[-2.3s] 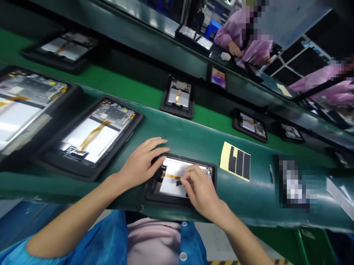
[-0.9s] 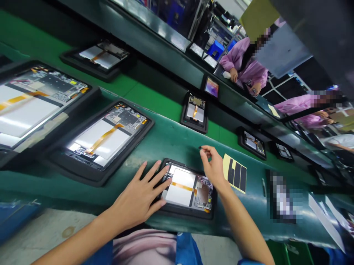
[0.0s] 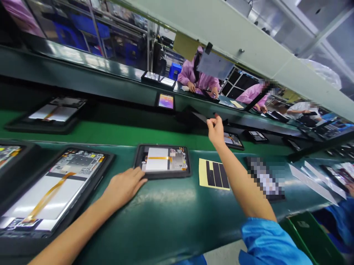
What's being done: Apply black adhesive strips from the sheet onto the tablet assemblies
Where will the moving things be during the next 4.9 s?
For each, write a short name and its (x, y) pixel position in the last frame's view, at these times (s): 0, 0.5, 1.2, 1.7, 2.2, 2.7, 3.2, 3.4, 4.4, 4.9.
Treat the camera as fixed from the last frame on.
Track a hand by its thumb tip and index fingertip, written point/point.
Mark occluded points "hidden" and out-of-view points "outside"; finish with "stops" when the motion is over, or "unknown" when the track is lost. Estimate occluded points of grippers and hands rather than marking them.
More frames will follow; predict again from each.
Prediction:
open tablet assembly in black tray: (163, 161) (149, 128) stops
open tablet assembly in black tray: (196, 118) (186, 140) (151, 208) (154, 205) (157, 203) stops
small black adhesive strip: hidden hidden hidden (145, 191) (142, 200) (142, 202) (145, 201) stops
left hand: (144, 175)/(142, 178) (180, 151)/(181, 151) (128, 208)/(131, 202) (133, 209)/(131, 212) (135, 230)/(140, 210) (138, 231)/(140, 211) (139, 231)/(141, 211) (130, 238)/(137, 216) unknown
right hand: (208, 120)/(213, 114) (191, 148)/(201, 134) (172, 211)/(175, 186) (149, 211)/(140, 197) (147, 223)/(139, 205) (146, 231)/(138, 208) (145, 233)/(139, 207) (145, 233)/(139, 207) (148, 229)/(140, 208) (146, 232)/(140, 208)

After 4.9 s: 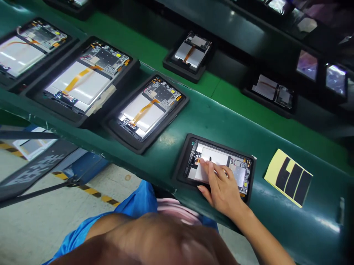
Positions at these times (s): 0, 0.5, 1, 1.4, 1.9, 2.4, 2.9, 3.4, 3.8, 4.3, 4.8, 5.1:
small black adhesive strip: (210, 159) (210, 159) (210, 159) (208, 160) (205, 161) (207, 161) (211, 159) (230, 155) (247, 148) (247, 144) (252, 143) (252, 151)
right hand: (201, 183)/(209, 164) (201, 183)/(209, 163) (199, 185)/(208, 164) (198, 186)/(206, 162) (194, 189)/(199, 165) (196, 189)/(203, 163) (198, 184)/(208, 162) (222, 173)/(235, 153) (234, 169)/(250, 148) (226, 168)/(248, 145) (235, 180)/(256, 145) (236, 181)/(255, 155)

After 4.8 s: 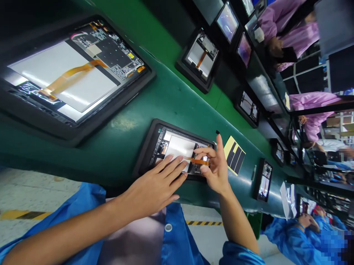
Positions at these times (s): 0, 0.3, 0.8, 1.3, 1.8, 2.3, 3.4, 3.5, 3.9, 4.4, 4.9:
small black adhesive strip: (217, 132) (217, 140) (176, 151) (182, 148) (178, 150) (177, 150) (176, 149) (175, 150) (176, 148) (178, 150) (179, 151)
left hand: (180, 197)/(186, 173) (169, 191)/(173, 172) (148, 158)/(149, 156) (161, 166)/(166, 153) (160, 169)/(165, 153) (161, 169)/(166, 153) (159, 170)/(164, 154) (159, 170)/(164, 154) (160, 170)/(166, 153) (159, 170)/(164, 154) (159, 170)/(162, 154)
right hand: (201, 167)/(220, 134) (201, 168)/(219, 144) (171, 175)/(176, 156) (168, 174)/(179, 152) (166, 177)/(177, 153) (163, 178)/(174, 154) (166, 180)/(171, 153) (166, 180)/(169, 154) (168, 176)/(168, 152) (170, 180)/(176, 153) (171, 181)/(176, 153)

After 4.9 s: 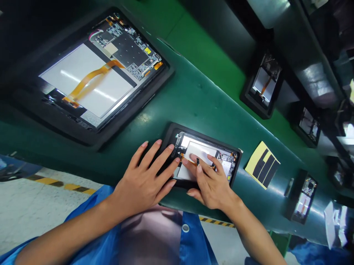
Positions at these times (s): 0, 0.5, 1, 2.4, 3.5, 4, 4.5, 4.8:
small black adhesive strip: (198, 161) (198, 158) (197, 158) (204, 150) (194, 153) (193, 152) (195, 153) (196, 152)
left hand: (175, 179)/(179, 160) (174, 178)/(179, 160) (175, 179)/(179, 161) (178, 165)/(181, 163) (169, 165)/(176, 160) (178, 176)/(184, 160) (178, 180)/(184, 162) (179, 181)/(184, 162)
right hand: (188, 194)/(195, 167) (190, 189)/(196, 163) (190, 191)/(196, 163) (192, 170)/(210, 153) (193, 167)/(197, 157) (193, 168)/(196, 159) (193, 169)/(197, 158) (191, 166)/(198, 156)

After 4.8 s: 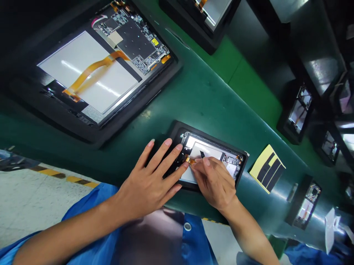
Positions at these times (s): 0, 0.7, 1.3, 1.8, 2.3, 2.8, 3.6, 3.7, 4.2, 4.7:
small black adhesive strip: (202, 155) (202, 152) (203, 151) (201, 154) (206, 156) (209, 154) (198, 171) (192, 172) (186, 159) (189, 161)
left hand: (182, 183)/(189, 163) (182, 182)/(187, 162) (180, 182)/(183, 160) (179, 181)/(183, 160) (179, 181)/(183, 160) (180, 181)/(185, 160) (170, 178)/(177, 164) (171, 178)/(177, 163) (175, 181)/(180, 163) (172, 181)/(176, 164)
right hand: (196, 168)/(206, 159) (196, 166)/(206, 156) (195, 167)/(208, 154) (192, 173)/(204, 157) (193, 181)/(207, 161) (198, 179)/(211, 159) (204, 172)/(202, 171) (199, 170)/(196, 171) (192, 158)/(189, 160) (197, 163)/(193, 164)

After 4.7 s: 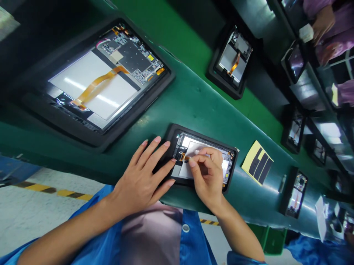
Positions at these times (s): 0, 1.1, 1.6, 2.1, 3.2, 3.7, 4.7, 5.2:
open tablet assembly in black tray: (200, 158) (203, 162) (220, 137) (266, 69) hidden hidden hidden hidden
open tablet assembly in black tray: (295, 130) (295, 130) (309, 135) (317, 126) hidden hidden hidden hidden
open tablet assembly in black tray: (234, 60) (234, 60) (234, 60) (234, 60) (252, 80) (222, 116) (219, 158) (219, 160)
left hand: (172, 178)/(174, 162) (185, 177)/(187, 154) unknown
right hand: (193, 159)/(190, 161) (237, 168)/(238, 163) (292, 143)/(297, 143) (313, 136)/(311, 136) (265, 96)/(264, 96) (274, 173)/(251, 154) (201, 161)/(201, 150) (197, 164)/(200, 150)

